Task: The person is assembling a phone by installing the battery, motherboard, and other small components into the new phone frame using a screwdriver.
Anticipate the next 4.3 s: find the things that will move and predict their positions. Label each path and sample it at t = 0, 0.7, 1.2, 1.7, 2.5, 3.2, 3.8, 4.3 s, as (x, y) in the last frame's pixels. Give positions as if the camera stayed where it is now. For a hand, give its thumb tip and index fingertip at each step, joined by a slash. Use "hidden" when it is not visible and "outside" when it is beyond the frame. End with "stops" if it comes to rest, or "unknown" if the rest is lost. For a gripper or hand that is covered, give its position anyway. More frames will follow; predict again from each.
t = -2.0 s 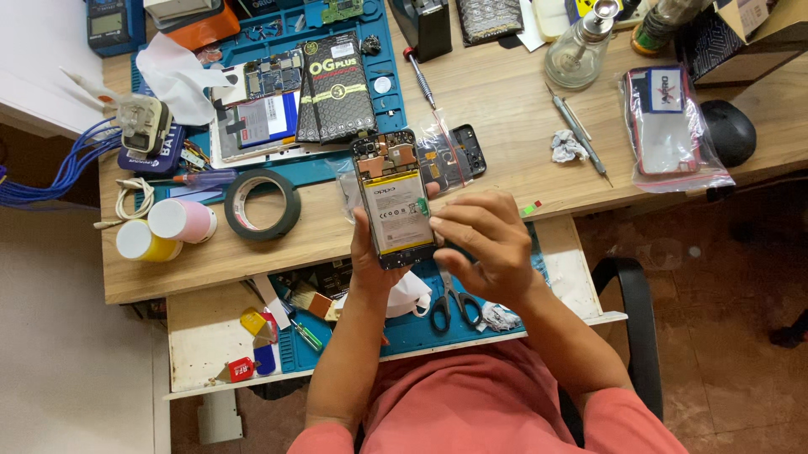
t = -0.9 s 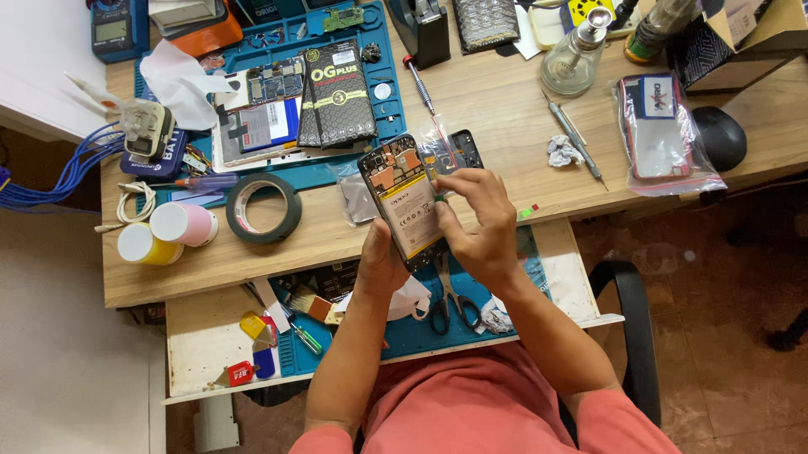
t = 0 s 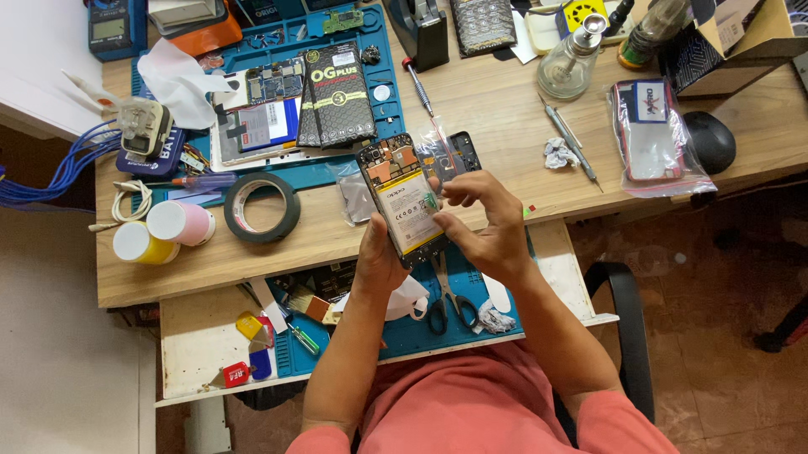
left hand: (372, 221)/(413, 184) (377, 221)/(414, 194) (364, 212)/(409, 189) (363, 212)/(416, 193) (370, 212)/(417, 197) (374, 211)/(424, 198) (357, 211)/(407, 189) (368, 219)/(408, 195)
right hand: (432, 217)/(444, 190) (439, 203)/(437, 191) (440, 212)/(434, 197) (449, 210)/(437, 211) (452, 213)/(440, 212) (451, 214)/(450, 211) (445, 210)/(442, 220) (437, 212)/(431, 203)

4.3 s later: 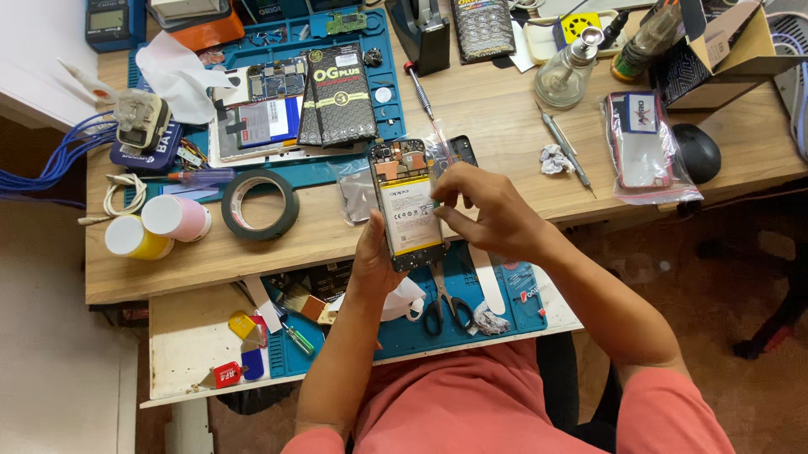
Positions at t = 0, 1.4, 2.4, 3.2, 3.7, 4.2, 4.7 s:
left hand: (370, 218)/(409, 196) (379, 231)/(410, 208) (384, 223)/(420, 209) (415, 231)/(418, 217) (418, 224)/(419, 212) (400, 217)/(409, 204) (395, 215)/(404, 201)
right hand: (440, 213)/(435, 204) (447, 200)/(441, 207) (459, 217)/(452, 211) (456, 223)/(454, 230) (459, 230)/(458, 222) (425, 218)/(444, 196) (443, 207)/(453, 184)

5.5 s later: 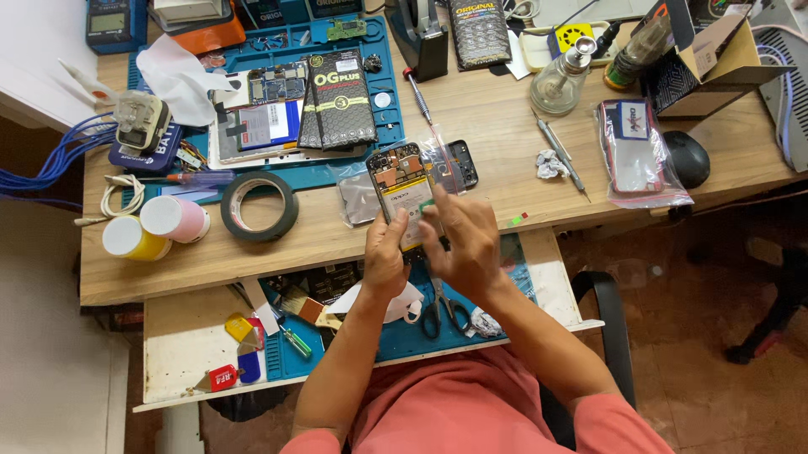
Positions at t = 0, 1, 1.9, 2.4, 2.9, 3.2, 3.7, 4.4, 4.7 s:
opened black smartphone: (404, 201) (403, 200) (403, 198) (405, 199) (437, 220) (445, 227) (445, 226) (447, 229) (418, 203)
white and yellow phone battery: (409, 212) (409, 212) (411, 209) (411, 209) (437, 235) (445, 240) (444, 240) (447, 242) (421, 215)
left hand: (397, 213)/(410, 203) (396, 212)/(408, 200) (401, 213)/(410, 199) (402, 214)/(412, 204) (436, 234)/(447, 219) (443, 240)/(458, 222) (440, 238)/(455, 217) (446, 239)/(459, 216) (418, 222)/(420, 193)
right hand: (422, 228)/(434, 194) (408, 247)/(421, 217) (411, 250)/(421, 213) (414, 253)/(421, 225) (455, 184)/(458, 140) (458, 183)/(459, 148) (462, 182)/(465, 140) (453, 193)/(461, 143) (431, 227)/(449, 181)

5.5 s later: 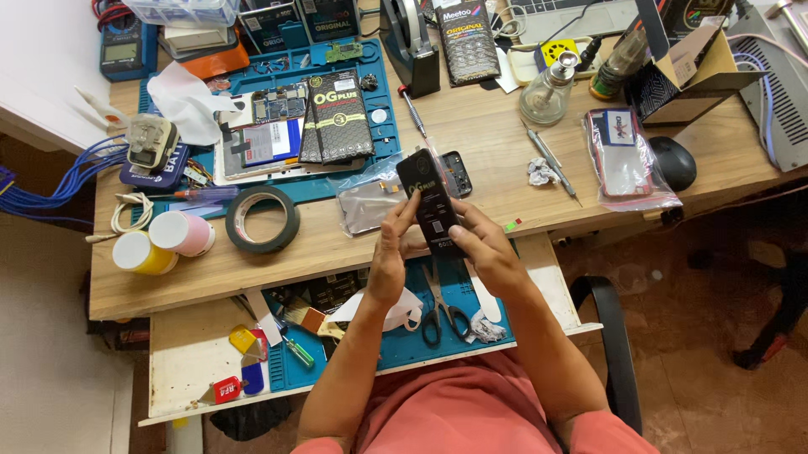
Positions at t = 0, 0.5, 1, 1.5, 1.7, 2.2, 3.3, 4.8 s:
opened black smartphone: (431, 206) (430, 207) (423, 209) (415, 215) (419, 214) (414, 224) (424, 215) (420, 210)
left hand: (384, 227)/(421, 194) (408, 231)/(398, 195) (407, 227)/(399, 196) (374, 224)/(395, 193) (426, 249)/(408, 200) (350, 221)/(398, 212) (405, 241)/(408, 204) (404, 238)/(394, 195)
right hand: (459, 232)/(445, 203) (469, 220)/(446, 208) (467, 220)/(437, 203) (450, 220)/(423, 207) (463, 213)/(431, 204) (468, 215)/(426, 215) (477, 207)/(433, 205) (469, 219)/(438, 195)

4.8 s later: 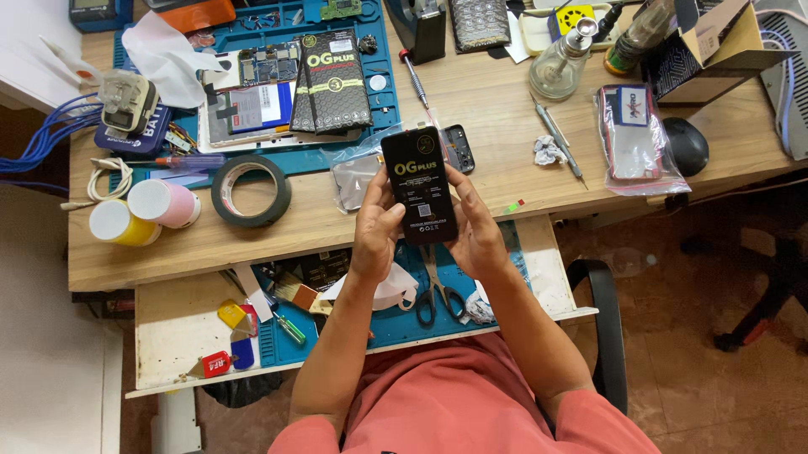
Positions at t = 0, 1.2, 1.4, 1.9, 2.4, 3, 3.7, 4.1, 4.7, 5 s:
opened black smartphone: (419, 185) (398, 183) (394, 200) (403, 208) (409, 209) (412, 208) (413, 211) (404, 208) stops
white and yellow phone battery: hidden hidden (400, 215) (404, 221) (410, 223) (412, 223) (412, 226) (406, 219) stops
left hand: (402, 216)/(392, 168) (408, 207)/(393, 170) (382, 205)/(412, 178) (369, 216)/(427, 185) (376, 218)/(429, 188) (388, 219)/(434, 196) (378, 217)/(441, 192) (369, 209)/(422, 194) (368, 208)/(406, 194) (374, 210)/(407, 194)
right hand: (471, 198)/(439, 170) (445, 219)/(408, 180) (418, 244)/(389, 200) (551, 206)/(474, 248) (536, 214)/(471, 246) (473, 271)/(464, 250) (480, 201)/(466, 222) (435, 198)/(424, 189) (423, 232)/(413, 217) (423, 216)/(415, 205)

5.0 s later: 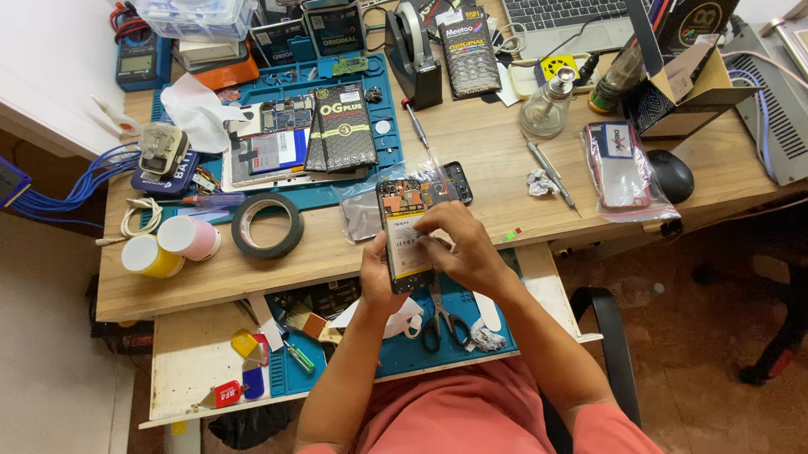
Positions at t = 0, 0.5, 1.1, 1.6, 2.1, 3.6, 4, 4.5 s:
opened black smartphone: (408, 235) (405, 235) (399, 233) (400, 234) (398, 236) (382, 235) (380, 231) (391, 232)
white and yellow phone battery: (409, 246) (408, 246) (405, 244) (406, 246) (405, 248) (414, 245) (513, 179) (508, 184)
left hand: (380, 240)/(410, 225) (381, 245)/(413, 229) (375, 251)/(411, 211) (370, 243)/(406, 215) (371, 247)/(400, 224) (384, 248)/(394, 215) (354, 240)/(389, 210) (358, 236)/(400, 210)
right hand: (424, 244)/(416, 234) (418, 239)/(418, 238) (422, 241)/(409, 222) (431, 241)/(419, 225) (428, 242)/(419, 223) (424, 252)/(429, 229) (528, 180)/(535, 162) (520, 183)/(529, 170)

